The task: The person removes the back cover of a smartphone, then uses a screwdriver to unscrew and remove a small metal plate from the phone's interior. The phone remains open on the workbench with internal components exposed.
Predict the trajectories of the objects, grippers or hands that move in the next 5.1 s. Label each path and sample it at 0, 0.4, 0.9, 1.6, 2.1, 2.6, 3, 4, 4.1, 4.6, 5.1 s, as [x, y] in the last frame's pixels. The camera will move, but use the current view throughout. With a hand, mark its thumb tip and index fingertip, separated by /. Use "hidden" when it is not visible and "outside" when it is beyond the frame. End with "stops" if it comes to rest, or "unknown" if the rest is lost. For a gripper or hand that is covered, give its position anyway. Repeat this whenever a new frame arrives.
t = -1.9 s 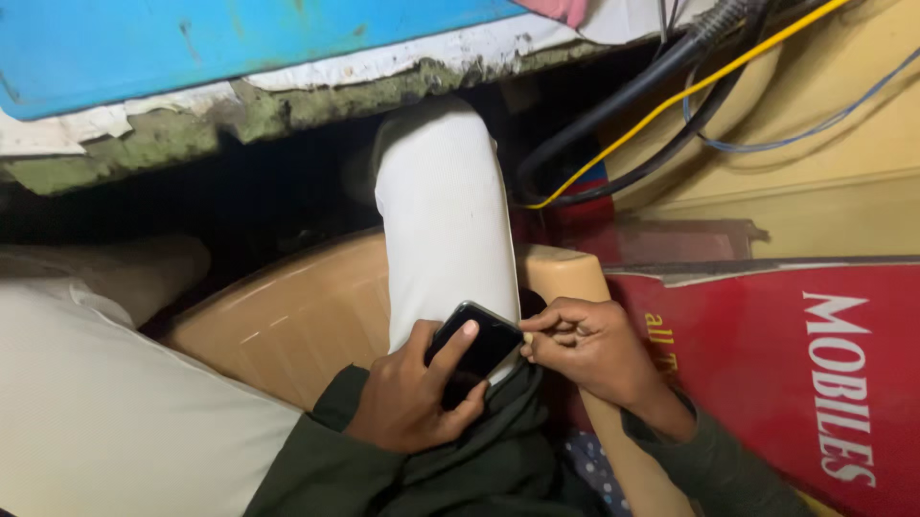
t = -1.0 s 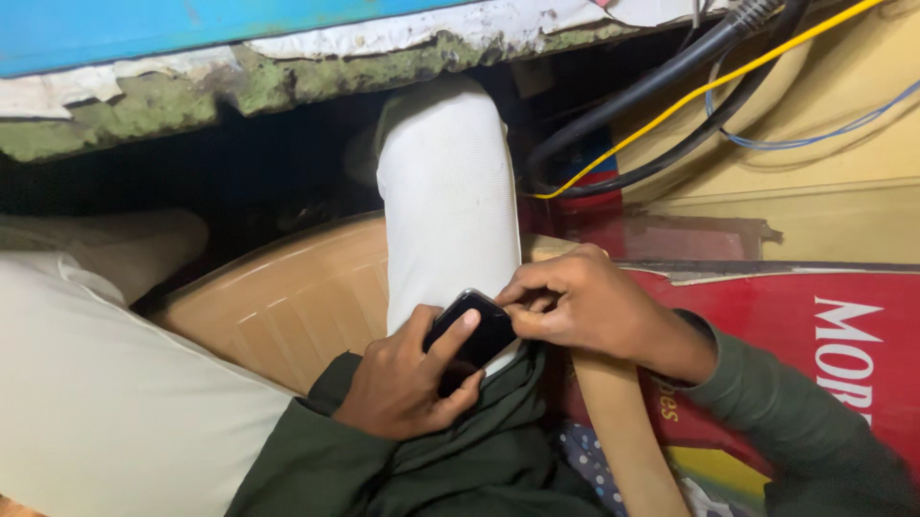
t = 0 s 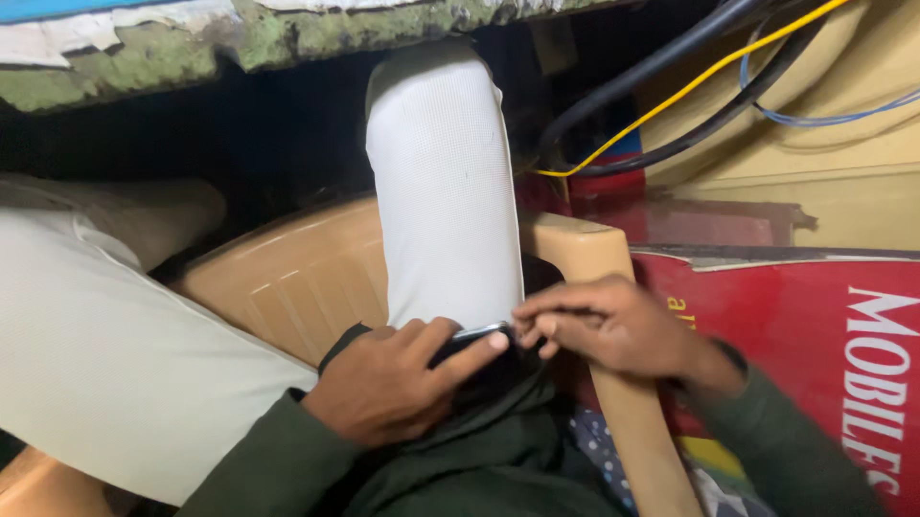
black smartphone: [471, 348] [461, 363] [434, 309] [400, 302] [401, 294] [402, 297] [410, 309] [422, 322] [423, 324] [442, 332] [442, 352]
left hand: [444, 387]/[498, 334] [437, 401]/[494, 355] [394, 305]/[331, 243] [358, 250]/[318, 231] [376, 243]/[332, 227] [395, 248]/[344, 225] [384, 260]/[362, 236] [414, 271]/[398, 259] [415, 269]/[401, 259] [459, 298]/[441, 276] [476, 354]/[424, 304]
right hand: [537, 326]/[511, 316] [506, 363]/[489, 334] [523, 326]/[509, 295] [491, 342]/[476, 313] [489, 345]/[492, 328] [478, 342]/[474, 315] [459, 323]/[455, 293] [457, 298]/[448, 265] [458, 299]/[449, 257] [469, 283]/[457, 258] [492, 333]/[473, 309]

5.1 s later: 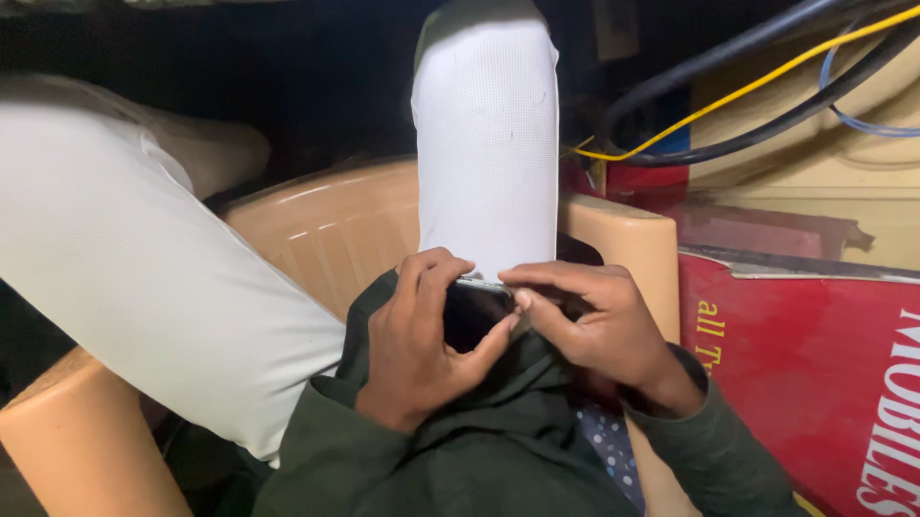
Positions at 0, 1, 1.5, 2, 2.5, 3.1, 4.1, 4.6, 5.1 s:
black smartphone: [474, 313] [470, 299] [494, 309] [468, 305] [465, 301] [473, 308] [423, 267] [363, 229] [365, 227]
silver phone back frame: hidden hidden hidden hidden hidden hidden [433, 266] [380, 216] [376, 218]
left hand: [508, 320]/[464, 261] [509, 324]/[441, 247] [506, 335]/[487, 269] [501, 328]/[501, 271] [497, 332]/[500, 270] [515, 349]/[497, 271] [411, 225]/[393, 158] [297, 180]/[329, 126] [283, 193]/[326, 135]
right hand: [526, 301]/[510, 276] [525, 294]/[515, 266] [546, 316]/[543, 300] [533, 290]/[529, 267] [519, 269]/[519, 246] [521, 288]/[515, 256] [451, 317]/[448, 234] [400, 290]/[403, 201] [384, 299]/[399, 202]

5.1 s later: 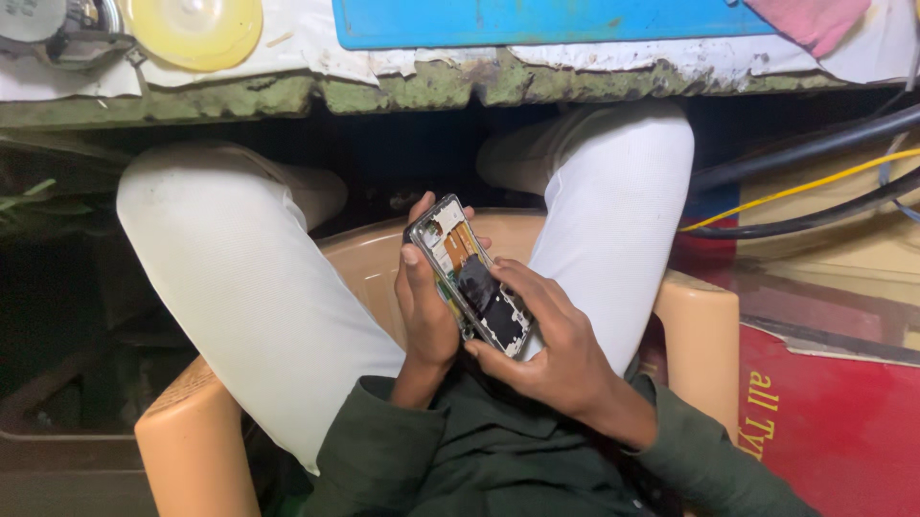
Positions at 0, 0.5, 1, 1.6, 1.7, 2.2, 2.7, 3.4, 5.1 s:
black smartphone: [460, 283] [452, 309] [455, 325] [568, 458] [585, 464] outside outside [541, 515] [492, 401]
silver phone back frame: [473, 277] [454, 308] [456, 325] [569, 461] [588, 467] outside outside outside hidden
left hand: [400, 251]/[430, 197] [390, 246]/[447, 206] [398, 263]/[449, 231] [539, 422]/[586, 400] [555, 449]/[601, 435] outside/[594, 501] outside/[576, 500] outside/[553, 467] [439, 344]/[522, 354]
right hand: [473, 352]/[496, 265] [527, 289]/[512, 272] [524, 300]/[508, 293] [612, 449]/[613, 438] [620, 470]/[627, 455] outside outside outside/[581, 508] unknown

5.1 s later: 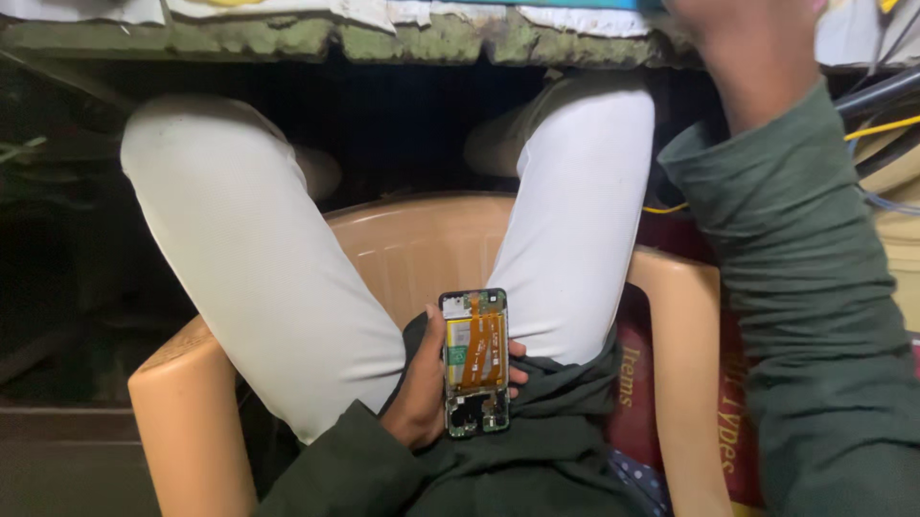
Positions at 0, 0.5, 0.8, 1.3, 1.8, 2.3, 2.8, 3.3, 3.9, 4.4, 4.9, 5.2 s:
small black cover plate: hidden hidden hidden [492, 310] [497, 310] [495, 318] [499, 315] [488, 315] [481, 313] [472, 314] [474, 320] [478, 328]
left hand: [425, 306]/[504, 319] [429, 304]/[504, 316] [432, 306]/[503, 317] [448, 316]/[496, 322] [462, 325]/[493, 316] [471, 328]/[492, 321] [487, 340]/[494, 323] [483, 335]/[491, 315] [474, 330]/[487, 319] [469, 328]/[482, 319] [468, 331]/[477, 326] [473, 336]/[479, 331]

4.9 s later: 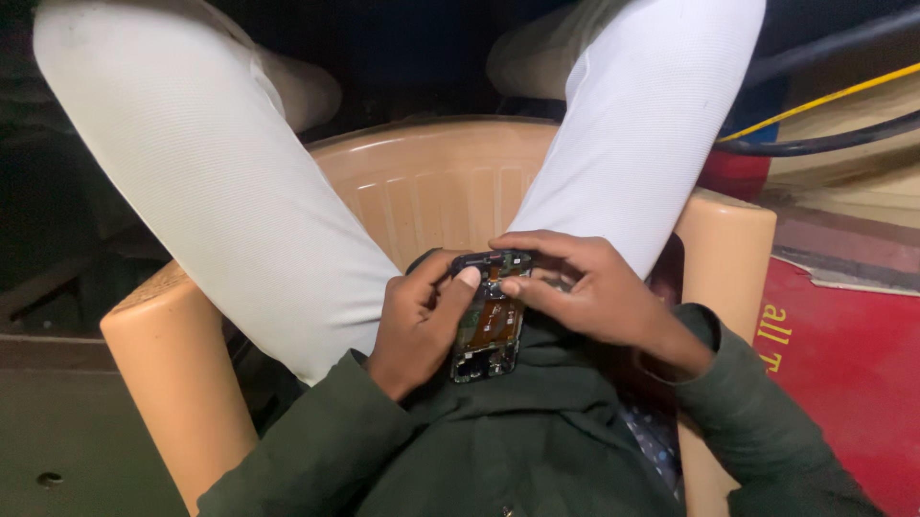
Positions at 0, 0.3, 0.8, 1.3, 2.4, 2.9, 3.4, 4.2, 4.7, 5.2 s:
silver phone back frame: hidden hidden hidden hidden hidden hidden hidden outside [586, 291] [526, 279]
small black cover plate: [479, 263] [483, 272] [487, 274] [480, 259] [481, 266] [481, 259] [479, 253] [483, 250] [479, 242] hidden
left hand: [471, 275]/[483, 269] [476, 281]/[484, 275] [482, 287]/[489, 288] [471, 270]/[489, 266] [477, 291]/[488, 277] [476, 284]/[484, 273] [484, 274]/[490, 259] [480, 262]/[499, 252] [477, 254]/[493, 247] [451, 246]/[477, 227]
right hand: [510, 286]/[495, 242] [511, 280]/[492, 259] [510, 282]/[502, 276] [504, 289]/[489, 248] [491, 276]/[492, 263] [489, 271]/[491, 252] outside outside [662, 239]/[656, 214] [600, 317]/[600, 310]

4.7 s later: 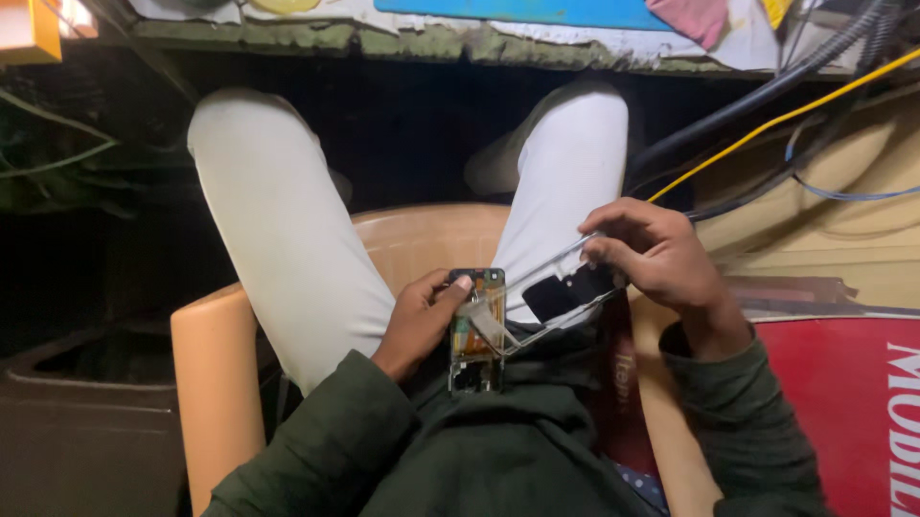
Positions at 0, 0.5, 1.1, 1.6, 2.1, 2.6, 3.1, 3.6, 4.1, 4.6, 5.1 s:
black smartphone: [477, 332] [476, 325] [477, 319] [485, 324] [485, 323] [486, 327] [488, 327] [488, 332] [481, 336] [462, 304] [462, 343]
silver phone back frame: [549, 296] [505, 306] [483, 318] [485, 322] [485, 323] [486, 327] [488, 327] [488, 332] [481, 336] [462, 304] [462, 344]
left hand: [465, 283]/[477, 281] [444, 277]/[463, 268] [451, 277]/[469, 272] [460, 288]/[471, 281] [442, 277]/[469, 283] [444, 280]/[468, 288] [461, 293]/[470, 288] [469, 302]/[475, 295] [452, 292]/[458, 297] [427, 267]/[436, 262] [461, 348]/[454, 331]
right hand: [596, 248]/[590, 233] [566, 331]/[566, 329] [529, 358]/[531, 346] [503, 292]/[508, 265] [502, 270]/[487, 262] [500, 274]/[488, 265] [514, 291]/[499, 280] [507, 299]/[499, 298] [497, 321]/[489, 319] [490, 321]/[481, 309] [494, 363]/[489, 338]

